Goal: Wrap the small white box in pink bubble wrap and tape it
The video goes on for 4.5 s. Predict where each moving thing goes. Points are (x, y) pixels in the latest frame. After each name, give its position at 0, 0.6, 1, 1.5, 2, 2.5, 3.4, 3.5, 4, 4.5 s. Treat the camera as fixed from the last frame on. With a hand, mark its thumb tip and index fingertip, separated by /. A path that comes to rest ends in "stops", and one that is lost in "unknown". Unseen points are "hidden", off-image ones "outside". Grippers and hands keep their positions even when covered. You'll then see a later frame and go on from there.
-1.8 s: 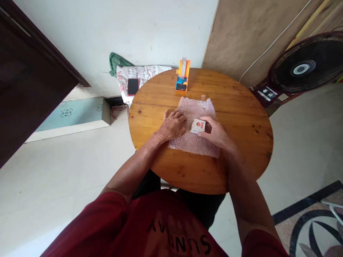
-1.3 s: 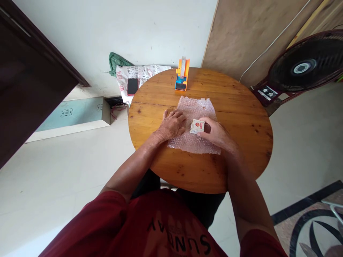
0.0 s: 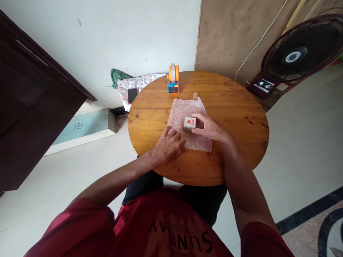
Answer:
pink bubble wrap sheet: (189, 126) (189, 120) (190, 117) (190, 118) (190, 118) (189, 121) stops
left hand: (181, 146)/(181, 146) (180, 130)/(186, 127) (181, 123)/(187, 119) (186, 124)/(184, 123) (190, 124)/(182, 124) (190, 127)/(183, 126) (187, 126)/(187, 122) (187, 126)/(186, 122) (187, 126)/(188, 122) (175, 126)/(174, 124)
right hand: (193, 131)/(189, 117) (190, 128)/(188, 118) (196, 124)/(193, 116) (196, 122)/(198, 124) (196, 122)/(197, 125) (196, 126)/(197, 127) (194, 125)/(196, 124) (194, 125)/(195, 123) (190, 126)/(189, 126) (190, 126)/(188, 127)

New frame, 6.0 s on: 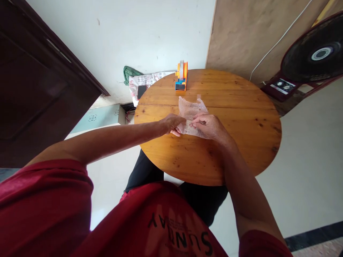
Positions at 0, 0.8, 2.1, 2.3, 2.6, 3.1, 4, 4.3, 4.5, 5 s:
pink bubble wrap sheet: (192, 119) (195, 119) (199, 118) (199, 118) (200, 118) (201, 122) (199, 119) stops
left hand: (189, 125)/(186, 126) (191, 124)/(189, 123) (192, 127)/(192, 127) (191, 127)/(192, 127) (191, 127)/(192, 128) (192, 127)/(194, 127) (195, 129)/(195, 127) stops
right hand: (193, 124)/(192, 128) (193, 124)/(193, 128) (198, 123)/(195, 123) (200, 118)/(198, 122) (200, 112)/(200, 118) (197, 110)/(200, 112) (210, 131)/(214, 125) (204, 125)/(206, 124) (203, 126)/(207, 131) (204, 128)/(212, 134)

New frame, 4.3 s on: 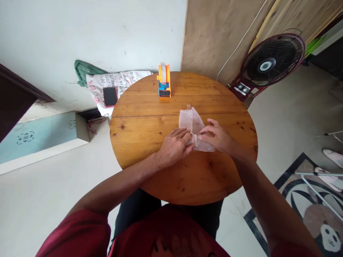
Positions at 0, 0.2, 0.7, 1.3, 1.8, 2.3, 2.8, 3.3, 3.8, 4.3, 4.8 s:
pink bubble wrap sheet: (195, 131) (194, 131) (195, 130) (194, 128) (191, 128) stops
right hand: (200, 137)/(201, 134) (200, 138)/(202, 141) (200, 140)/(209, 144) (199, 135)/(202, 132) (195, 134)/(195, 120) (195, 143)/(196, 120) (194, 144)/(193, 123) (198, 142)/(194, 125) (194, 128)/(188, 129) (192, 113)/(194, 110) (190, 106)/(191, 110)

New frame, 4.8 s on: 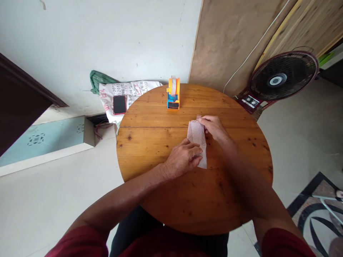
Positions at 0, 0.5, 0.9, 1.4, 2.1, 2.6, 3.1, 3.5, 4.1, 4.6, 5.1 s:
pink bubble wrap sheet: (198, 142) (198, 142) (198, 142) (199, 141) (200, 149) (202, 157) (202, 160) (203, 162) (201, 166) (198, 165) (197, 165)
left hand: (201, 157)/(202, 154) (200, 157)/(201, 154) (200, 157)/(201, 155) (200, 156)/(201, 154) (197, 154)/(190, 134) (197, 154)/(196, 147) (198, 157)/(197, 150) (198, 159)/(197, 155) (198, 157)/(198, 155) (189, 168)/(200, 155) (190, 167)/(199, 157)
right hand: (199, 119)/(199, 124) (202, 117)/(200, 121) (196, 128)/(197, 128) (200, 128)/(199, 126) (208, 146)/(209, 147) (205, 157)/(201, 155) (206, 165)/(201, 163) (208, 164)/(203, 161) (208, 169)/(200, 168) (205, 171)/(194, 167) (206, 177)/(194, 167)

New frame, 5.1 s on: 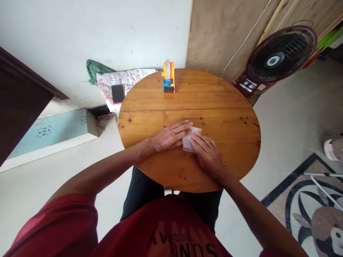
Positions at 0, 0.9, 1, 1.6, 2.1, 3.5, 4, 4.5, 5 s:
pink bubble wrap sheet: (191, 140) (191, 126) (190, 126) (188, 128) stops
left hand: (185, 142)/(193, 133) (192, 120)/(191, 121) (193, 120)/(192, 121) (190, 119)/(186, 117) (191, 117)/(184, 120) (189, 126)/(182, 110) stops
right hand: (199, 149)/(188, 141) (194, 128)/(191, 117) (194, 129)/(190, 117) (192, 129)/(190, 117) (192, 128)/(190, 117) (192, 126)/(195, 114) (192, 119)/(191, 108) (188, 111)/(184, 107) (191, 119)/(185, 117)

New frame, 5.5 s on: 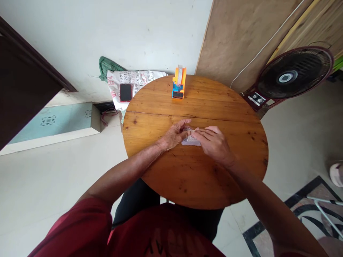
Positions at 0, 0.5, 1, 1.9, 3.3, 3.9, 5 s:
left hand: (194, 134)/(192, 122) (193, 134)/(192, 124) (194, 133)/(192, 132) (195, 134)/(193, 132) (194, 131)/(193, 129) (197, 133)/(196, 130) (197, 134)/(196, 134)
right hand: (199, 138)/(189, 137) (201, 146)/(200, 128) (194, 142)/(193, 128) (196, 143)/(197, 126) (198, 138)/(195, 137) (197, 136)/(194, 138) (194, 149)/(197, 126)

